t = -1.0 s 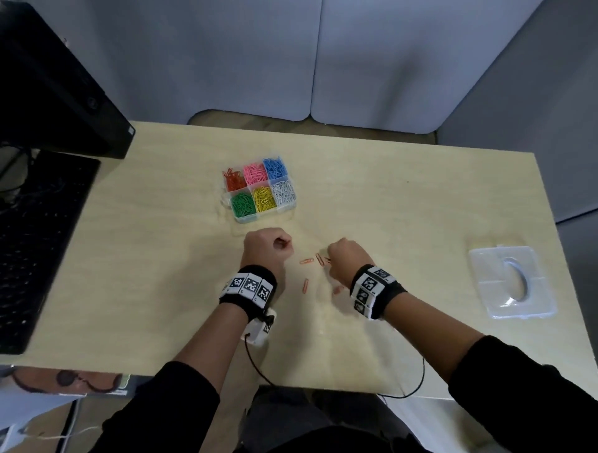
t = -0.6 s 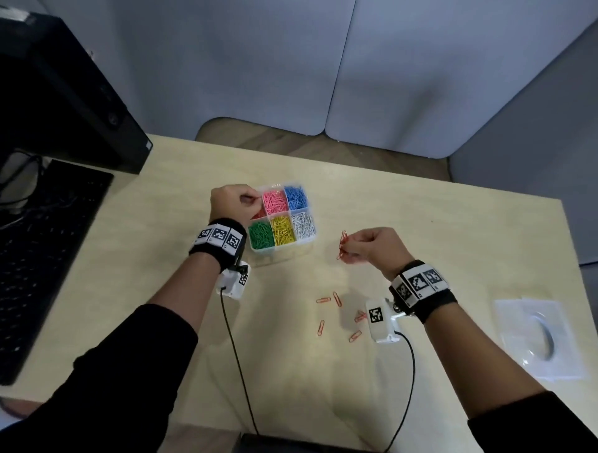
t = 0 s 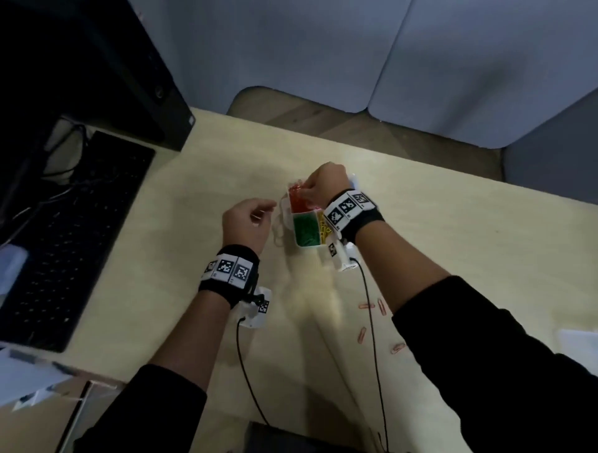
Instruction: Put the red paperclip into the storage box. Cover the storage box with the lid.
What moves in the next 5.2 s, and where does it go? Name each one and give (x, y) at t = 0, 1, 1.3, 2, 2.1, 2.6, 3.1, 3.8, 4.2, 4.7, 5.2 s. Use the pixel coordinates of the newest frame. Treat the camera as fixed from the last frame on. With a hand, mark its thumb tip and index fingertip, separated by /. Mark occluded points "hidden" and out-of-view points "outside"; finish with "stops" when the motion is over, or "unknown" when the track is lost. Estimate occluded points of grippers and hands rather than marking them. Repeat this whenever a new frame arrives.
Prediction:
clear plastic lid with handle: (581, 347) (581, 347) (581, 347) (581, 347) (581, 347) (581, 347) (581, 347) (581, 347) (577, 361) (526, 315) (351, 227)
red paperclip: (381, 306) (384, 309) (438, 322) hidden hidden hidden hidden hidden hidden hidden hidden
small cluster of red paperclips: (406, 342) (406, 342) (406, 342) (413, 337) (418, 339) (418, 320) (360, 202) hidden hidden hidden hidden
red paperclip: (398, 347) (398, 347) (398, 347) (398, 347) (398, 347) (370, 324) hidden hidden hidden hidden hidden
left hand: (267, 212)/(275, 204) (369, 331)/(366, 326) (357, 328)/(350, 328) (373, 331)/(386, 341) (389, 335)/(389, 345) (372, 327)/(366, 329) (306, 201)/(313, 200) (300, 207)/(306, 198) (502, 328)/(503, 306) (535, 334)/(519, 312) (346, 219)/(324, 213)
right hand: (298, 186)/(307, 191) (397, 321)/(394, 325) (438, 341)/(444, 344) (404, 346)/(411, 330) (404, 338)/(408, 335) (414, 324)/(406, 317) (358, 212)/(355, 205) (342, 196)/(330, 186) outside (592, 348)/(594, 335) (414, 209)/(405, 184)

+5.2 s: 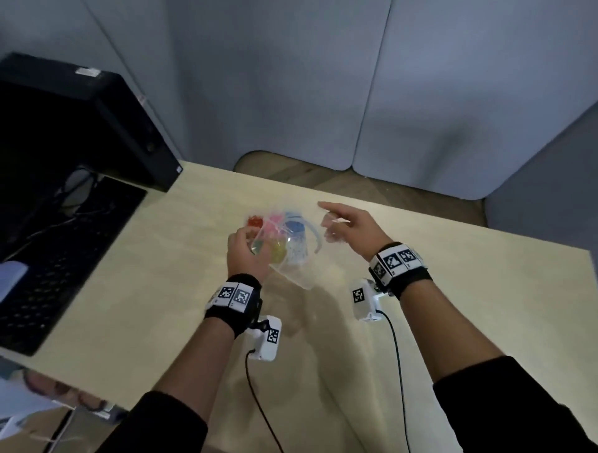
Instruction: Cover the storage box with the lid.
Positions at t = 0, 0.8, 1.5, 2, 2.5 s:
clear compartment storage box of colored paperclips: (278, 241) (278, 241) (370, 303) (399, 309) (395, 308)
clear plastic lid with handle: (290, 247) (282, 239) (370, 293) (400, 300) (396, 299)
left hand: (273, 233)/(259, 230) (254, 248)/(243, 237) (339, 288)/(330, 286) (369, 298)/(362, 294) (361, 289)/(360, 289)
right hand: (330, 227)/(323, 207) (303, 225)/(311, 213) (404, 298)/(409, 291) (437, 313)/(434, 315) (434, 302)/(433, 302)

